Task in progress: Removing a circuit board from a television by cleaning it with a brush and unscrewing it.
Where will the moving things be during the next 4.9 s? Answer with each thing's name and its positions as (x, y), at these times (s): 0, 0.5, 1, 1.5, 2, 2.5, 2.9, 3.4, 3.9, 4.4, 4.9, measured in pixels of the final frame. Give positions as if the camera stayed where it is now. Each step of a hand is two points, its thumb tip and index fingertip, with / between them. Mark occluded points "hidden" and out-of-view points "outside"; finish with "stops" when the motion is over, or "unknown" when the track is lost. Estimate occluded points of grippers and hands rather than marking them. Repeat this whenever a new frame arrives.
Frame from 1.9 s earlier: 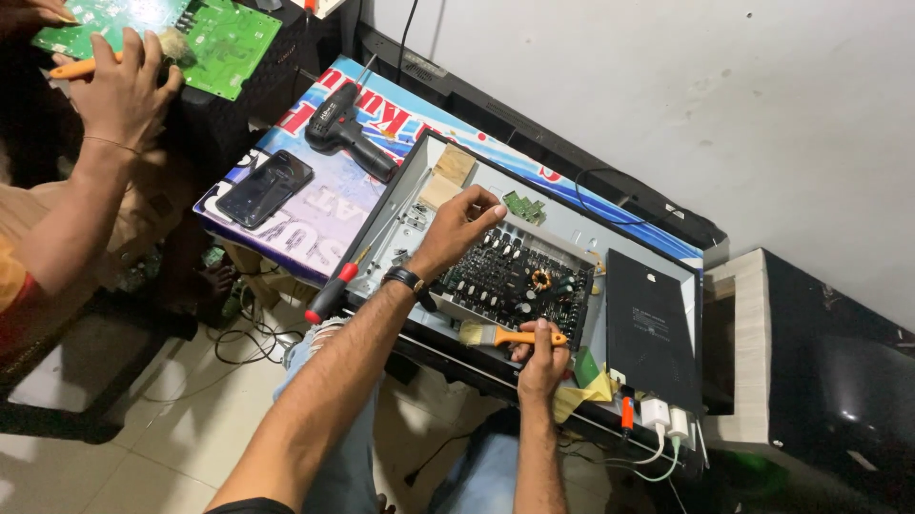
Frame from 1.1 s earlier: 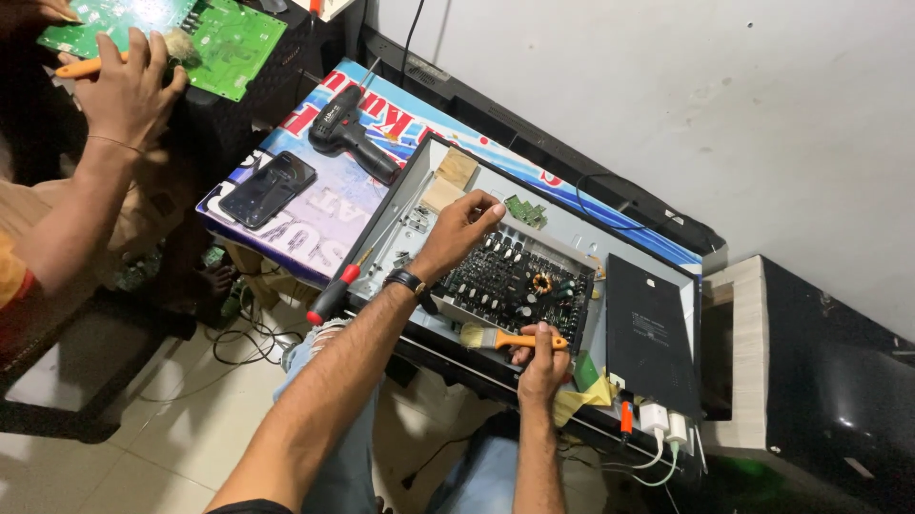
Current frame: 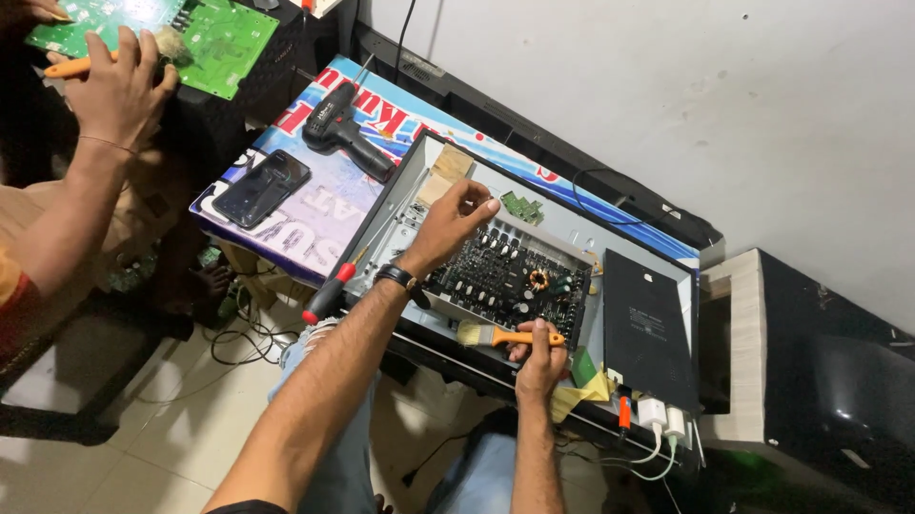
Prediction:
orange-handled paintbrush: (509, 337) (510, 336) (509, 337) (510, 336) (511, 338) (511, 336) (509, 337) (509, 338) (513, 334) (483, 242) (476, 248)
small red and silver screwdriver: hidden hidden hidden hidden hidden hidden (467, 183) (446, 203) (419, 210) (427, 207) (431, 208)
left hand: (498, 201)/(489, 199) (483, 193)/(485, 196) (477, 186)/(477, 188) (476, 184)/(474, 188) (476, 182)/(470, 189) (474, 182)/(478, 201) (465, 172)/(477, 198) (419, 176)/(456, 200) (382, 181)/(436, 203) (390, 184)/(449, 199) (390, 185)/(450, 199)
right hand: (540, 321)/(521, 328) (541, 322)/(521, 328) (541, 322)/(521, 328) (541, 322)/(521, 329) (540, 322)/(521, 328) (540, 322)/(521, 328) (540, 322)/(521, 328) (539, 323)/(521, 329) (545, 322)/(527, 326) (493, 238)/(492, 237) (476, 240)/(466, 242)

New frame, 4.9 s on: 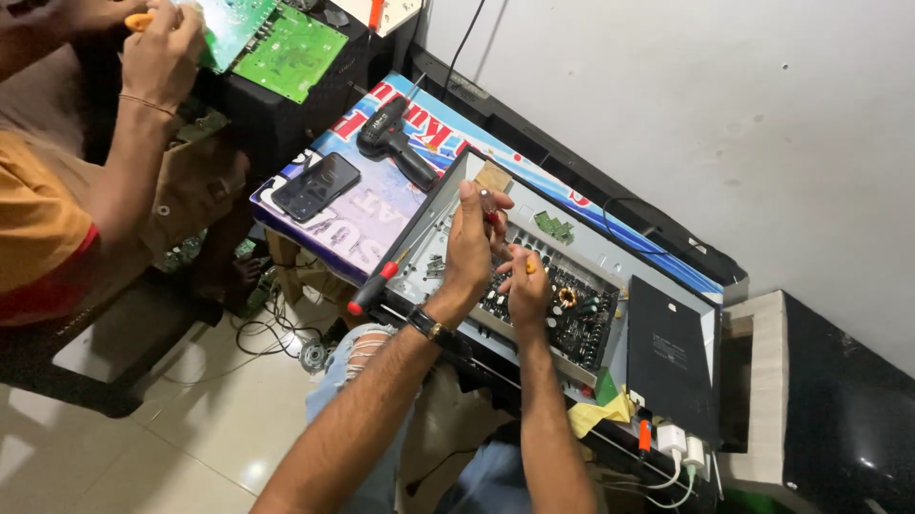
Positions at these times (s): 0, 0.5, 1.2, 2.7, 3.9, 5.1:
orange-handled paintbrush: (518, 257) (522, 328) stops
small red and silver screwdriver: (490, 213) (492, 213) (516, 221) (514, 224) stops
left hand: (459, 188)/(508, 207) (496, 189)/(521, 201) (501, 192)/(536, 210) (500, 193)/(530, 210) stops
right hand: (519, 249)/(508, 251) (556, 320)/(529, 324) (550, 324)/(528, 328) stops

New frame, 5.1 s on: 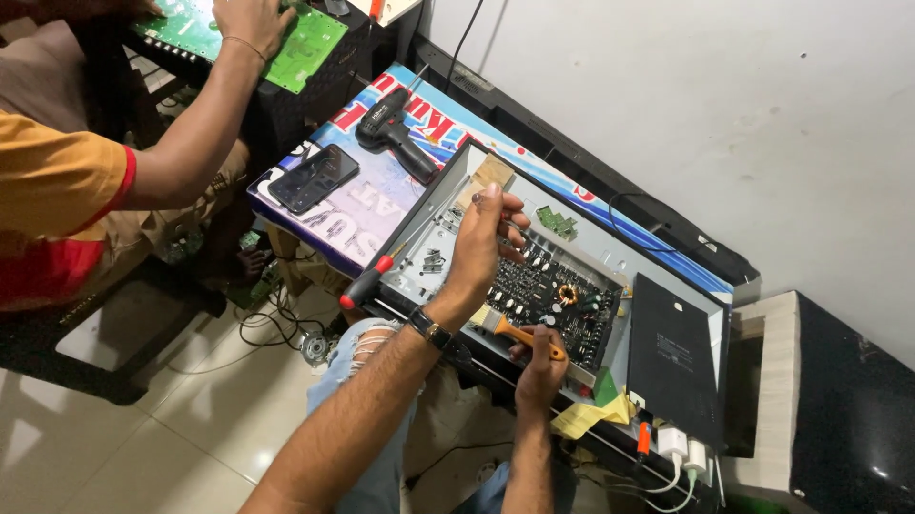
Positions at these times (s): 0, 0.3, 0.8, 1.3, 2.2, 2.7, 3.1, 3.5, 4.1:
small red and silver screwdriver: (499, 221) (502, 217) (517, 204) (522, 213) hidden hidden hidden hidden hidden
left hand: (488, 184)/(518, 206) (492, 186)/(523, 209) (545, 202)/(537, 205) (549, 216)/(538, 220) (548, 221)/(531, 219) (547, 197)/(538, 216) (557, 207)/(547, 214) (556, 210)/(553, 220) (555, 218)/(552, 213)

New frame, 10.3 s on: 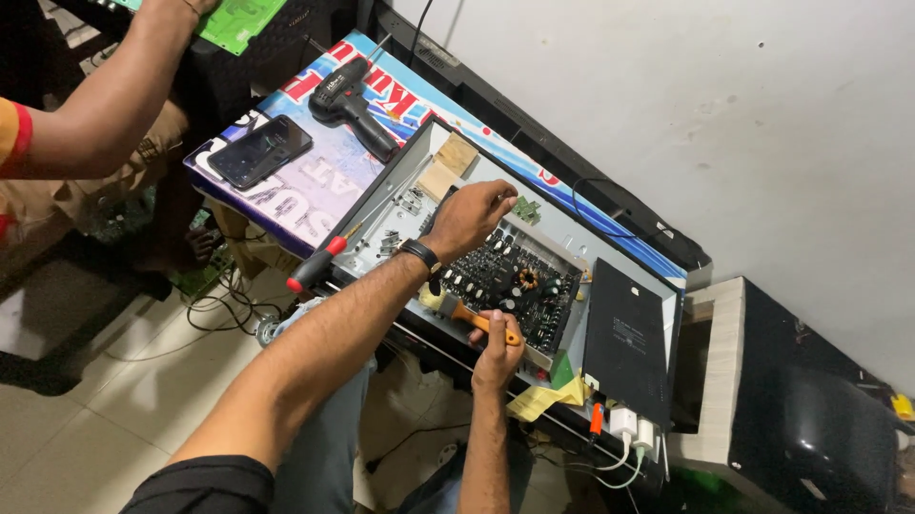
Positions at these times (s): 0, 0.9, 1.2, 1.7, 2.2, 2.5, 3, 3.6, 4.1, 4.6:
orange-handled paintbrush: (470, 317) (485, 311) (505, 260) (552, 263) (531, 253) (575, 285) (481, 234) (536, 274) (548, 269) (536, 268)
small red and silver screwdriver: hidden hidden (483, 173) (482, 164) (488, 173) (499, 180) (482, 176) (507, 191) stops
left hand: (515, 199)/(516, 197) (530, 212)/(540, 197) (500, 173)/(497, 164) (496, 163)/(499, 160) (501, 170)/(508, 164) (513, 181)/(519, 176) (496, 175)/(502, 167) (521, 192)/(527, 188) (514, 193)/(520, 188) (512, 192)/(520, 188)
right hand: (497, 312)/(481, 314) (508, 309)/(489, 308) (507, 265)/(509, 259) (559, 264)/(561, 263) (531, 257)/(536, 252) (568, 278)/(574, 276) (469, 235)/(473, 222) (528, 274)/(531, 266) (550, 262)/(546, 262) (527, 264)/(527, 264)

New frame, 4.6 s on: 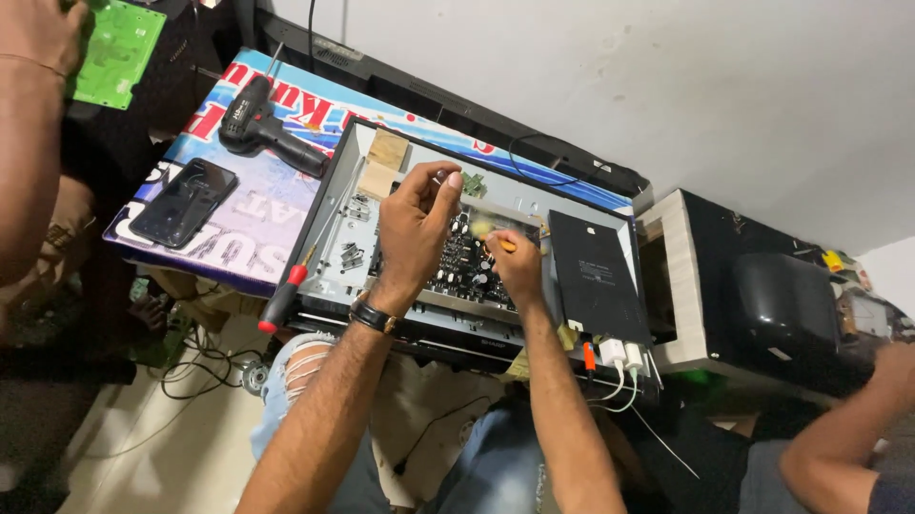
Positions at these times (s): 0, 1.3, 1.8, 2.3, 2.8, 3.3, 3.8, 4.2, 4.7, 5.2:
orange-handled paintbrush: (495, 238) (490, 268) (495, 264) (487, 282) (479, 288) (469, 274) (532, 285) (455, 274) (583, 281) (539, 271)
small red and silver screwdriver: (440, 180) (444, 182) (441, 182) (441, 182) (440, 184) (443, 184) (444, 181) (449, 186) (451, 187) (470, 198)
left hand: (452, 177)/(458, 171) (455, 180)/(462, 177) (454, 179)/(460, 176) (450, 179)/(457, 175) (451, 182)/(457, 177) (455, 181)/(460, 176) (454, 178)/(461, 175) (457, 184)/(465, 181) (460, 186)/(465, 181) (480, 199)/(480, 193)
right hand: (485, 237)/(486, 238) (485, 252)/(477, 271) (493, 251)/(481, 271) (499, 258)/(478, 284) (505, 259)/(476, 285) (473, 263)/(468, 268) (524, 276)/(525, 288) (461, 262)/(451, 269) (568, 289)/(575, 277) (523, 283)/(530, 268)

